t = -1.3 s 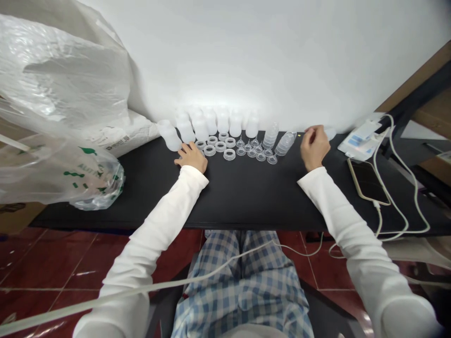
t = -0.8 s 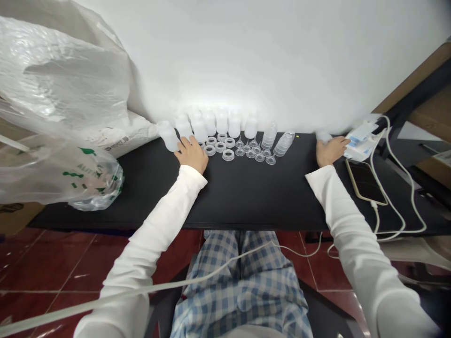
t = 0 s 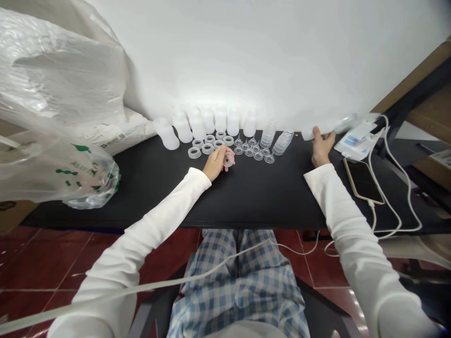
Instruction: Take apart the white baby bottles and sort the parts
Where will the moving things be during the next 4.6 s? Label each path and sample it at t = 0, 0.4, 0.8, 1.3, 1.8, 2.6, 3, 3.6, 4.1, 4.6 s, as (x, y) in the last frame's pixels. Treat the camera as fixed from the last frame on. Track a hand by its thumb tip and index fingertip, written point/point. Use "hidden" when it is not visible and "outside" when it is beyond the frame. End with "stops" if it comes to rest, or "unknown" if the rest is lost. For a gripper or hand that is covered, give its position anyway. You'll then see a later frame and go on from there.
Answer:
white baby bottle with clear cap: (327, 129) (312, 128) stops
white screw ring: (228, 157) (226, 154) (226, 153) (227, 151) (230, 150) (239, 151) (241, 150) (242, 153) (240, 151) (237, 149)
clear silicone nipple: (269, 158) (269, 158) (269, 158) (269, 158) (262, 153) (247, 152) (245, 152) (243, 153) (240, 152) (238, 149)
left hand: (227, 143)/(232, 155) (224, 136)/(230, 152) (230, 140)/(225, 149) (224, 144)/(225, 146) (227, 145)/(230, 146) (239, 146)/(241, 147) (241, 149)/(242, 146) (243, 150)/(243, 149) (242, 156)/(236, 151) (240, 151)/(236, 147)
right hand: (316, 127)/(322, 127) (297, 138)/(310, 133) (310, 132)/(308, 129) (263, 163)/(267, 156) (255, 156)/(256, 149) (243, 159)/(247, 149) (245, 156)/(244, 156) (243, 150)/(246, 147) (238, 153)/(237, 150) (234, 148)/(237, 147)

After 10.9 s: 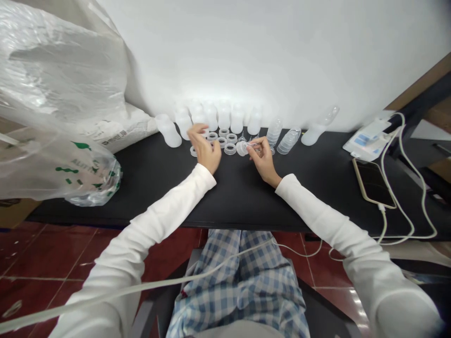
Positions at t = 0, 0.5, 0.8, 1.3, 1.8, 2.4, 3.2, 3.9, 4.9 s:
white screw ring: (242, 147) (245, 150) (246, 151) (250, 147) (244, 150) (244, 153) (244, 155) (244, 151) (248, 155)
clear silicone nipple: (247, 146) (248, 147) (249, 148) (254, 146) (250, 149) (251, 153) (250, 155) (251, 151) (254, 156)
white baby bottle body: (168, 131) (168, 131) (168, 129) (232, 159) (224, 151) (225, 154) (224, 156) (224, 153) (230, 155)
right hand: (247, 146)/(251, 145) (248, 144)/(252, 147) (249, 143)/(251, 146) (256, 140)/(251, 144) (248, 148)/(245, 144) (246, 159)/(244, 153) (249, 155)/(244, 156) (242, 161)/(242, 143) (245, 156)/(252, 160)

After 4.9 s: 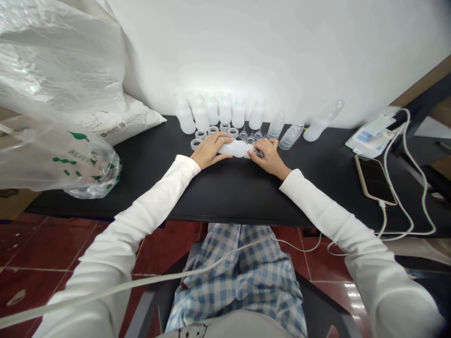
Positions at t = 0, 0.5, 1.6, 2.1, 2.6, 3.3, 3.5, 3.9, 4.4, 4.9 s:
white screw ring: (249, 150) (248, 146) (248, 147) (244, 139) (244, 147) (245, 149) (252, 152) (258, 150) (252, 149) (254, 152)
clear silicone nipple: (255, 151) (256, 146) (255, 147) (251, 140) (251, 148) (252, 150) hidden hidden hidden hidden
clear bottle cap: (296, 131) hidden (305, 122) (265, 138) (256, 149) (256, 150) (260, 152) (265, 149) (258, 149) (260, 152)
left hand: (231, 156)/(232, 141) (229, 156)/(228, 140) (231, 157)/(229, 140) (228, 152)/(224, 135) (228, 147)/(225, 143) (230, 139)/(224, 149) (238, 159)/(232, 148) (238, 160)/(240, 143) stops
right hand: (246, 151)/(253, 155) (274, 130)/(275, 117) (296, 118)/(304, 109) (263, 139)/(265, 126) (247, 158)/(249, 144) (246, 155)/(249, 145) (252, 141)/(256, 152) (264, 129)/(259, 151) (246, 150)/(248, 144) (256, 140)/(254, 147)

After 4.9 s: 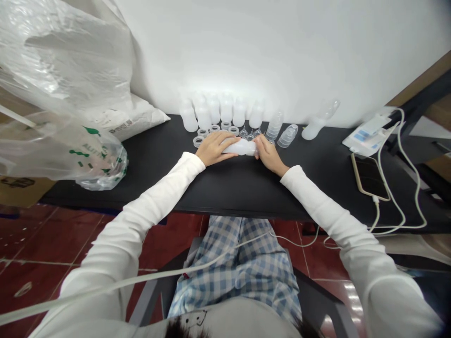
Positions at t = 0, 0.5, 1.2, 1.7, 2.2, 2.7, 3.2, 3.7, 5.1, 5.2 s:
white screw ring: (252, 147) (258, 134) (347, 126) (334, 120) (325, 113) stops
clear silicone nipple: hidden (264, 131) (354, 120) (340, 115) (329, 108) stops
white baby bottle body: (236, 146) (240, 142) (328, 137) (320, 132) (315, 125) stops
clear bottle cap: (259, 147) (267, 129) (357, 118) (342, 113) (331, 106) stops
white screw ring: (199, 141) (199, 141) (199, 141) (199, 141) (199, 141) (200, 139) (204, 135) (233, 131) (241, 138) (244, 140)
left hand: (238, 156)/(239, 139) (237, 152)/(237, 136) (206, 128)/(204, 118) (192, 131)/(170, 111) (195, 130)/(179, 116) (200, 142)/(197, 130) (206, 141)/(205, 135) (233, 128)/(231, 130) (236, 129)/(242, 133) (240, 131)/(246, 134)
right hand: (256, 138)/(254, 145) (257, 136)/(262, 124) (337, 124)/(353, 118) (319, 124)/(333, 117) (304, 134)/(318, 129) (313, 129)/(335, 120) (262, 146)/(261, 145) (255, 153)/(253, 139) (258, 147)/(260, 145) (256, 150)/(257, 148)

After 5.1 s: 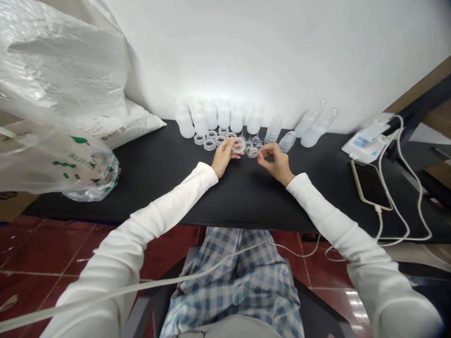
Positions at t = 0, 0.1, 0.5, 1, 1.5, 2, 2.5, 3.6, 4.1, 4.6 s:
white screw ring: (238, 146) (241, 147) (249, 153) (250, 151) (250, 152) stops
clear silicone nipple: (265, 156) (263, 158) (258, 156) (253, 153) (251, 153) (250, 154) stops
left hand: (234, 135)/(240, 139) (237, 137)/(244, 140) (250, 145)/(254, 146) (255, 157)/(256, 146) (252, 155)/(245, 150) (251, 156)/(244, 153) (250, 155)/(243, 154) (253, 153)/(244, 154) (253, 154)/(243, 155) (255, 156)/(242, 157)

